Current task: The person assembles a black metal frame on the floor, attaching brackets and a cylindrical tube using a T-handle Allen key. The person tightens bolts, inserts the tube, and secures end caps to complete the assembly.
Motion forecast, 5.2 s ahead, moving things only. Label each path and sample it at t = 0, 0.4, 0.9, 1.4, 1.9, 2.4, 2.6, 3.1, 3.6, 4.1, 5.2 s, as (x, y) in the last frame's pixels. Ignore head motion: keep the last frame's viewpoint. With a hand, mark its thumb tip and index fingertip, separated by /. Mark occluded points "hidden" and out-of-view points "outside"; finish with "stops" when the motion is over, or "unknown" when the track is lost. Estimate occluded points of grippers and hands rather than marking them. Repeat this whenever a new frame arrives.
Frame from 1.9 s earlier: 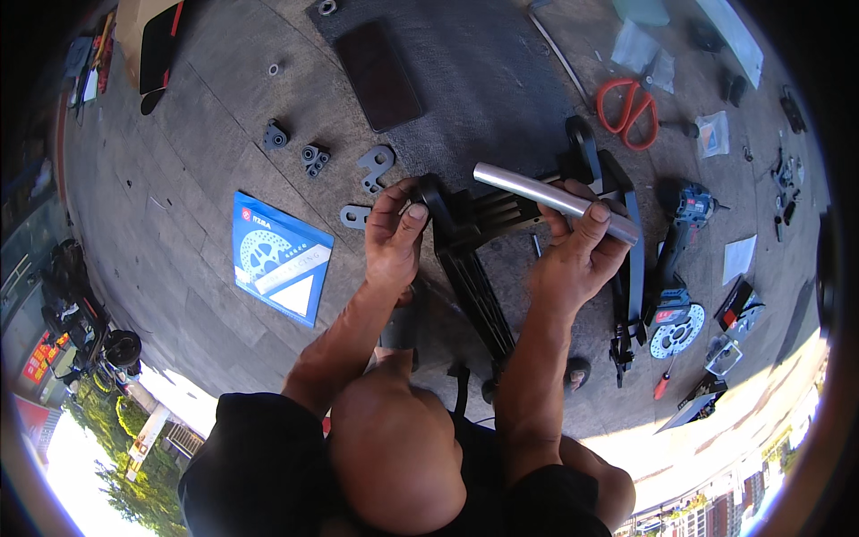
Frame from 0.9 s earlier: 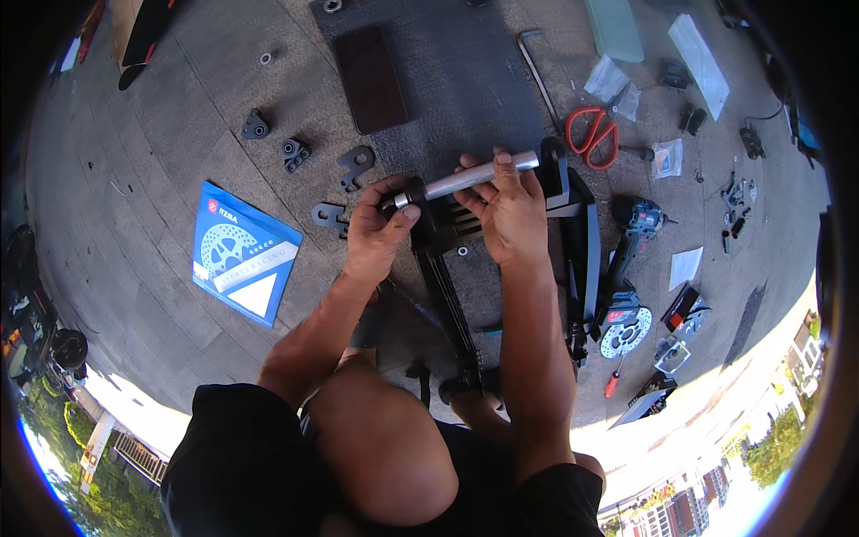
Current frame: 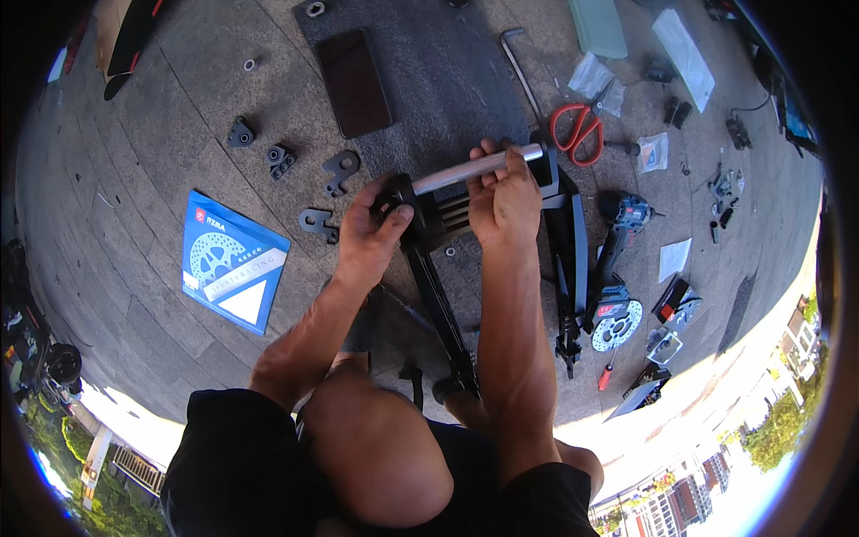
black metal swingarm frame: (463, 215) (459, 213) (457, 214) (485, 208) (482, 206) (479, 206) (479, 205) (468, 207) (463, 206) (474, 203) (479, 204)
left hand: (408, 208)/(397, 175) (402, 160)/(406, 164) (424, 177)/(419, 178) (422, 184)/(417, 184) (420, 189)/(416, 188) (415, 186)/(413, 184) (412, 186)/(411, 184) (400, 185)/(405, 183) (401, 181)/(403, 181) (365, 148)/(384, 154) (327, 87)/(320, 72)
right hand: (514, 150)/(501, 144) (518, 147)/(502, 140) (516, 147)/(498, 138) (563, 151)/(568, 127) (536, 157)/(533, 139) (530, 167)/(531, 135) (529, 177)/(530, 138) (527, 178)/(530, 152) (527, 177)/(530, 150) (537, 176)/(538, 148) (607, 185)/(602, 170)

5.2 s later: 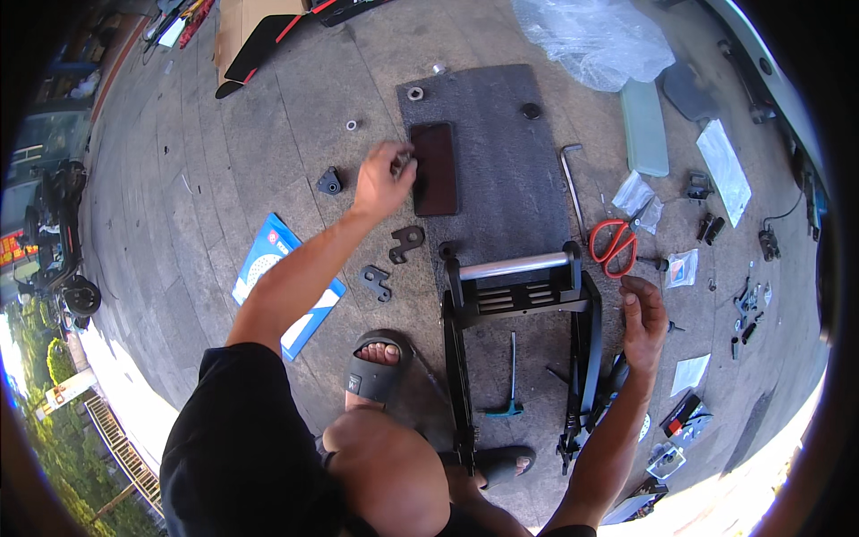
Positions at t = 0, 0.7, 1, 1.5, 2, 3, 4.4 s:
black metal swingarm frame: (518, 295) (518, 295) (518, 295) (503, 301) (510, 304) (519, 316) (514, 297)
small silver bushing: (438, 68) (438, 58) (424, 172) (452, 277) (452, 271) hidden (457, 275)
left hand: (412, 165)/(409, 151) (444, 64)/(434, 56) (424, 182)/(428, 162) (455, 282)/(455, 264) (460, 279)/(459, 264) (486, 282)/(486, 268) (366, 119)/(360, 109)
right hand: (629, 296)/(628, 282) (614, 323)/(618, 308) (532, 295)/(537, 271) (505, 281)/(501, 256) (519, 276)/(513, 254) (529, 280)/(523, 254) (553, 304)/(546, 265)

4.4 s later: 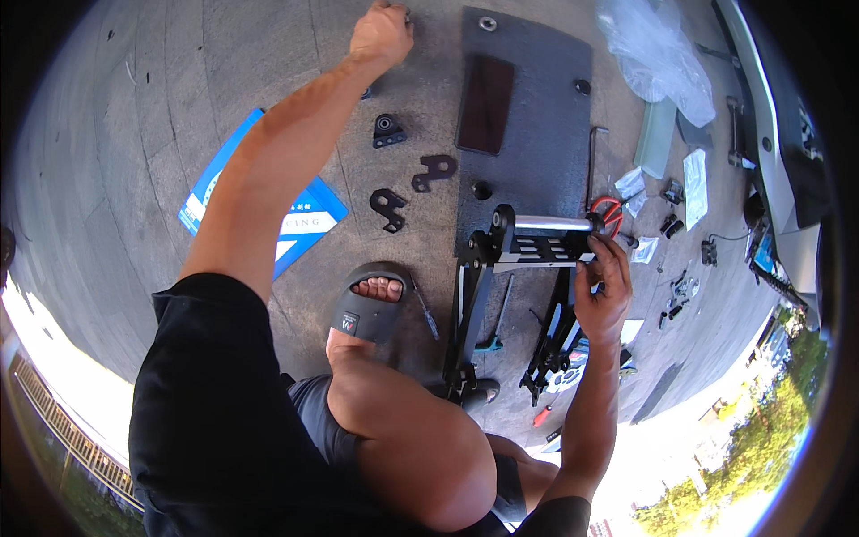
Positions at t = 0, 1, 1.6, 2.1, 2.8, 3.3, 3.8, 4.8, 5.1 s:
black metal swingarm frame: (544, 250) (518, 244) (509, 235) (509, 238) (520, 237) stops
small silver bushing: (407, 19) (617, 240) hidden hidden hidden hidden hidden hidden hidden
left hand: (407, 25)/(402, 12) (491, 211)/(486, 191) (454, 226)/(449, 212) (459, 230)/(452, 211) (479, 227)/(468, 212) (487, 234)/(469, 216) stops
right hand: (585, 265)/(594, 235) (599, 235)/(603, 221) (580, 218)/(574, 208) (577, 223)/(574, 214) (575, 227)/(578, 218) (577, 229)/(583, 218) (574, 230)/(584, 218) (580, 231)/(591, 219) (584, 229)/(596, 220)

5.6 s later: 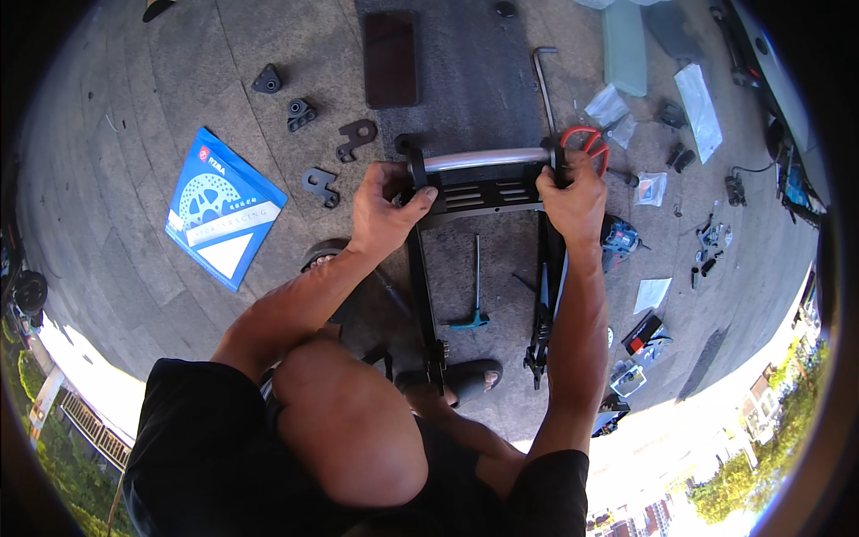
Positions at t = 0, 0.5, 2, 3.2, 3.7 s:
left hand: (430, 191)/(406, 173) (426, 192)/(406, 171) (407, 177)/(397, 150) (426, 190)/(410, 155) (425, 191)/(412, 155)

